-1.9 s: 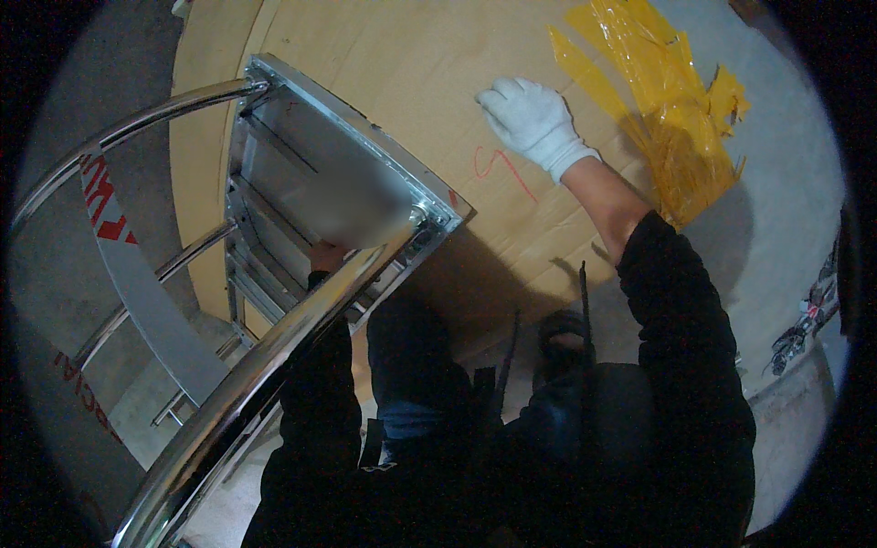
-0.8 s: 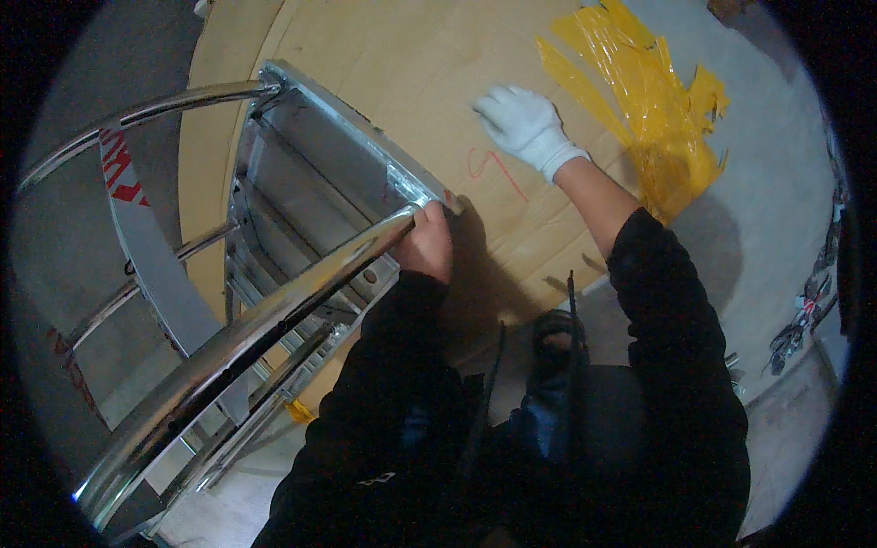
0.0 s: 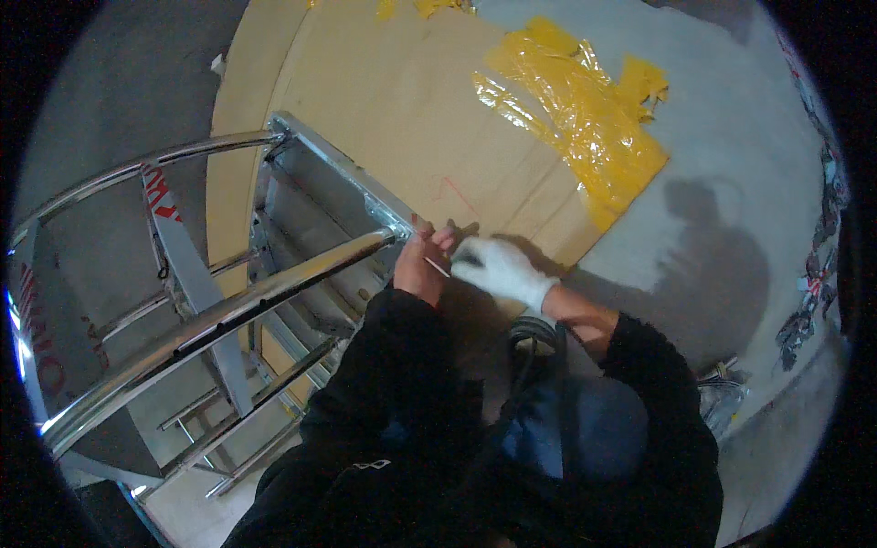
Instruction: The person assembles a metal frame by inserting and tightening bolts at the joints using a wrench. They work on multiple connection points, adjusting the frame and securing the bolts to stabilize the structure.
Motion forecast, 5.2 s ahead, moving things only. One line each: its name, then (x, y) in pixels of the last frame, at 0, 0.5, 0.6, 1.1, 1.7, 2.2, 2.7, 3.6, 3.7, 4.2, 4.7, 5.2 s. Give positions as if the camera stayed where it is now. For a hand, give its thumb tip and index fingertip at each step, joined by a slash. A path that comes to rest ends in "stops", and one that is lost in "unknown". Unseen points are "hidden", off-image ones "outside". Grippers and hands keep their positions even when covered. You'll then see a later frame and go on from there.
small hex key wrench: (438, 267) (469, 240) (475, 208) hidden hidden (420, 216) (420, 223) (423, 224) (425, 226) (419, 216) (413, 205) (407, 194)
left hand: (416, 232)/(435, 225) (427, 253)/(434, 244) (404, 256)/(404, 254) (389, 243)/(372, 222) (412, 232)/(396, 212) (392, 227)/(395, 218) (396, 231)/(397, 219) (407, 222)/(409, 211) (404, 223)/(408, 213) (407, 225)/(403, 208) (404, 230)/(398, 211) (409, 227)/(410, 211)
right hand: (456, 265)/(464, 261) (482, 243)/(484, 243) (489, 219)/(489, 219) (422, 219)/(439, 213) (420, 208)/(436, 201) (423, 220)/(435, 214) (423, 228)/(434, 221) (422, 228)/(436, 221) (424, 229)/(438, 222) (422, 225)/(435, 222) (428, 220)/(426, 214) (413, 205)/(420, 197)

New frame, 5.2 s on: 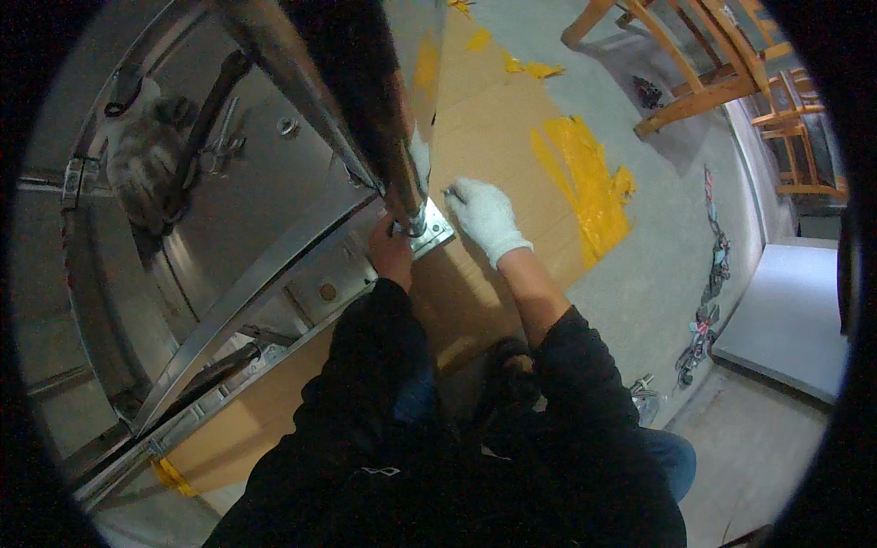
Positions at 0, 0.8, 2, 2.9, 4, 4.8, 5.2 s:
small hex key wrench: (447, 192) (439, 227) (436, 228) (451, 212) (434, 225) stops
right hand: (452, 204)/(455, 201) (440, 231)/(450, 231) (442, 229)/(445, 231) (453, 217)/(454, 217) (436, 225)/(443, 221) stops

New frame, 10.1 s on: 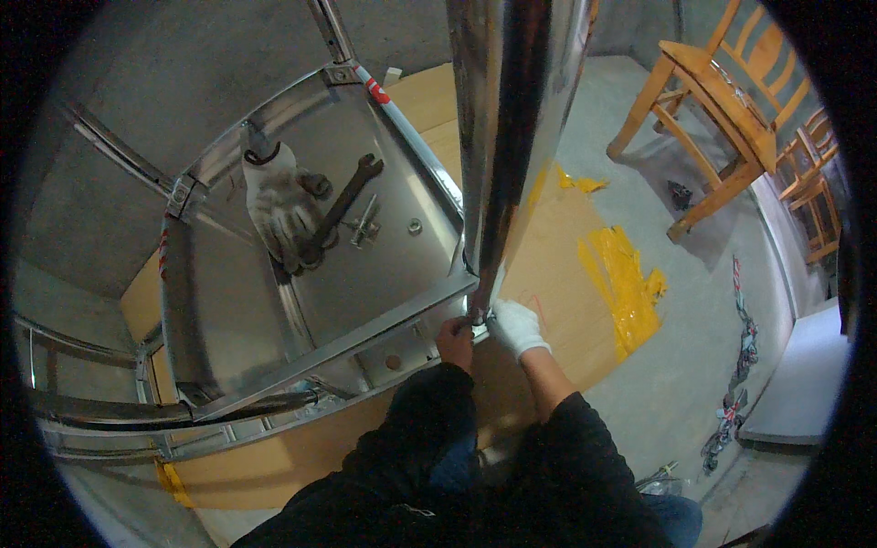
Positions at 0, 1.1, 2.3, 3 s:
chrome steel tube with end plate: (518, 116) (496, 163) (622, 173) (720, 293)
left hand: (464, 326)/(464, 320) (384, 312)/(386, 311) (494, 312)/(487, 311) (537, 355)/(531, 348)
right hand: (497, 319)/(496, 316) (482, 314)/(487, 286) (521, 300)/(526, 264) (621, 341)/(611, 320)

